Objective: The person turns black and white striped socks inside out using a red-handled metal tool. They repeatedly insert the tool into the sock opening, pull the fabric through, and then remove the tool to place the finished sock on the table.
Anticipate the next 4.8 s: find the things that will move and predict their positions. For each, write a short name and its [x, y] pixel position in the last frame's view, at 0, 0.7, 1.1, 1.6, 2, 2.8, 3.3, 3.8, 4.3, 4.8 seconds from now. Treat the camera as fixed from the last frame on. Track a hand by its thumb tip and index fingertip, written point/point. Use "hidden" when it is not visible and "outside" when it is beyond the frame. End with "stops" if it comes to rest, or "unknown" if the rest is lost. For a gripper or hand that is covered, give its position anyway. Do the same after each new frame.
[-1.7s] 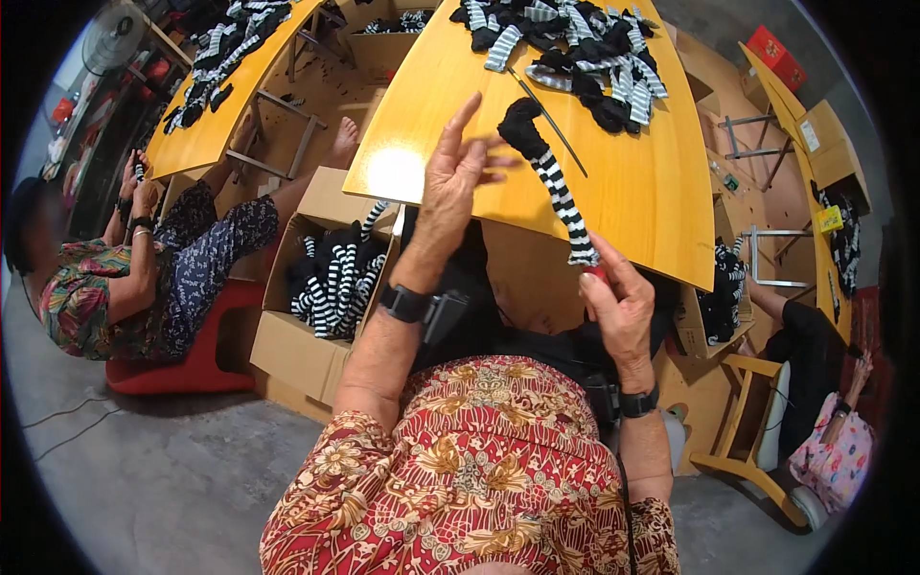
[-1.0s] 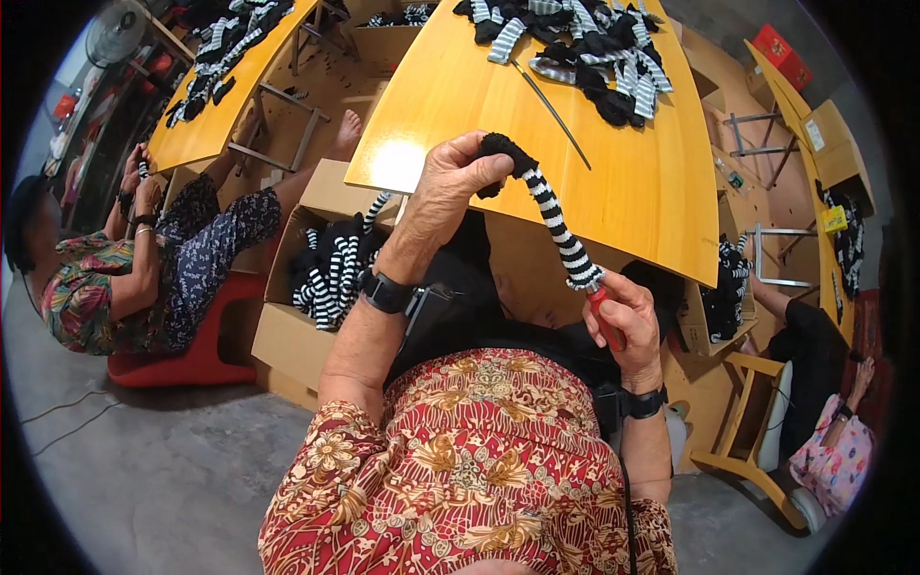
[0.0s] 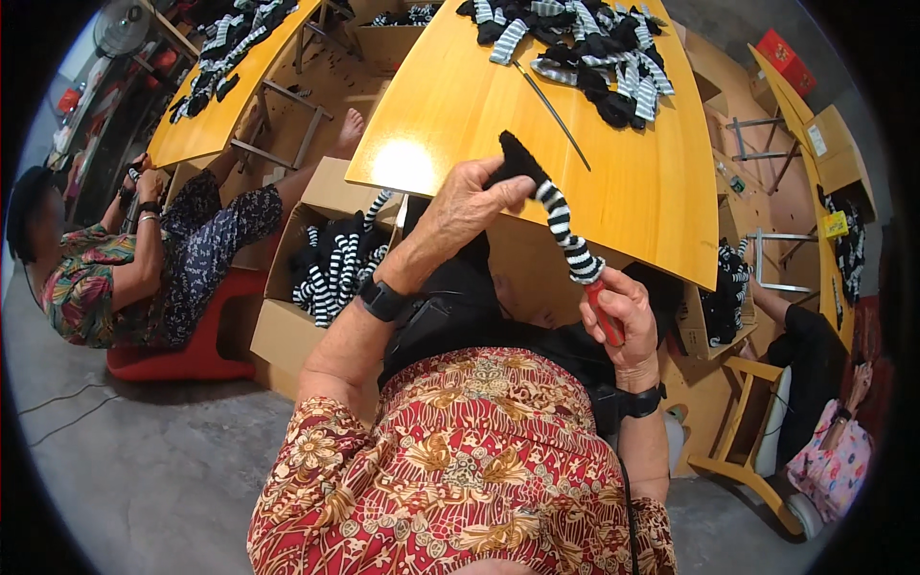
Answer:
black and white striped sock: [553, 206] [541, 181] [547, 187] [547, 193] [562, 190] [532, 194] [552, 186] [513, 197] [467, 167] [442, 167]
red-handled metal tool: [592, 283] [575, 270] [572, 269] [578, 276] [582, 269] [570, 282] [588, 272] [564, 283] [606, 212] [602, 265]
left hand: [531, 177]/[531, 170] [507, 144]/[512, 144] [517, 165]/[504, 162] [515, 154]/[523, 161] [543, 169]/[541, 167] [490, 144]/[490, 135] [508, 151]/[513, 141] [474, 137]/[484, 132] [426, 129]/[438, 121] [386, 113]/[400, 112]
right hand: [606, 298]/[592, 268] [578, 288]/[585, 243] [573, 287]/[584, 242] [585, 288]/[587, 250] [583, 286]/[592, 245] [573, 291]/[580, 247] [586, 283]/[595, 239] [573, 304]/[578, 259] [618, 242]/[621, 219] [616, 303]/[612, 278]

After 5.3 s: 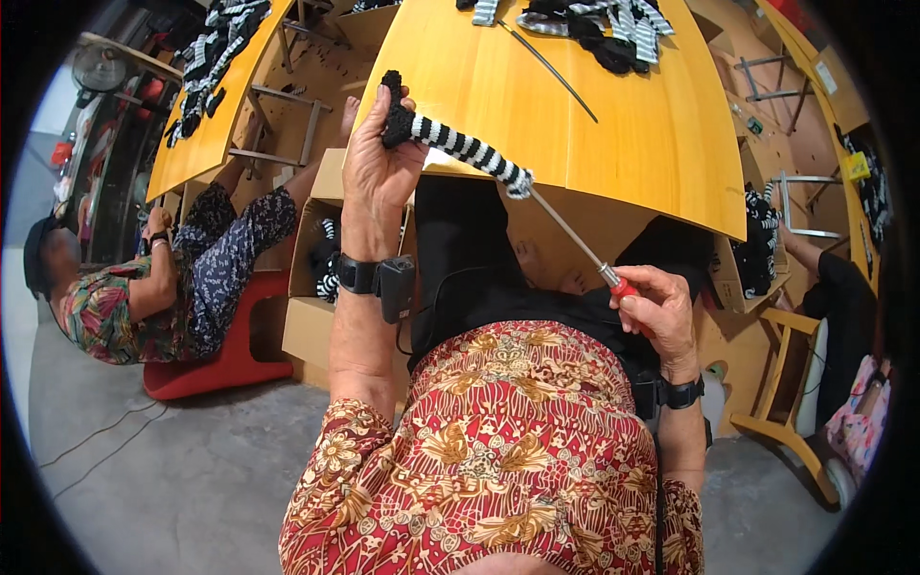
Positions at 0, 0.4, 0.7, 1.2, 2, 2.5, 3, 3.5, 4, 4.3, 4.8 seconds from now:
black and white striped sock: [446, 139] [477, 135] [458, 145] [498, 126] [527, 169] [547, 174] [538, 177] [549, 146] [418, 126] [445, 150] [486, 160]
red-handled metal tool: [597, 263] [571, 241] [566, 252] [570, 221] [594, 265] [607, 263] [587, 273] [603, 255] [601, 174] [542, 92] [554, 73]
left hand: [379, 89]/[397, 89] [417, 87]/[432, 84] [405, 77]/[413, 73] [483, 103]/[476, 83] [477, 123]/[473, 98] [505, 126]/[503, 99] [492, 112]/[496, 123] [500, 101]/[499, 93] [394, 86]/[406, 72] [427, 104]/[444, 97] [496, 141]/[500, 137]
right hand: [625, 302]/[614, 275] [605, 262]/[584, 250] [590, 278]/[575, 258] [588, 240]/[572, 219] [596, 272]/[585, 228] [603, 270]/[596, 224] [588, 278]/[583, 228] [602, 255]/[595, 204] [627, 204]/[621, 179] [571, 126]/[563, 100] [518, 116]/[521, 119]

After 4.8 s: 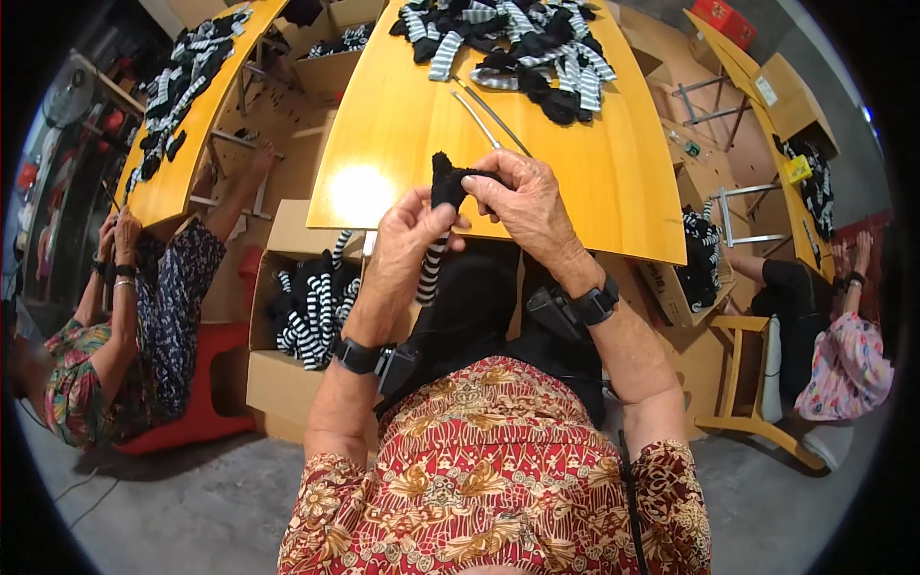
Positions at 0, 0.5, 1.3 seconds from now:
black and white striped sock: [441, 223] [279, 252] hidden
left hand: [450, 206]/[453, 200] [278, 261]/[290, 255] [331, 237]/[335, 226]
right hand: [470, 182]/[472, 182] [584, 133]/[584, 124] [619, 73]/[608, 66]

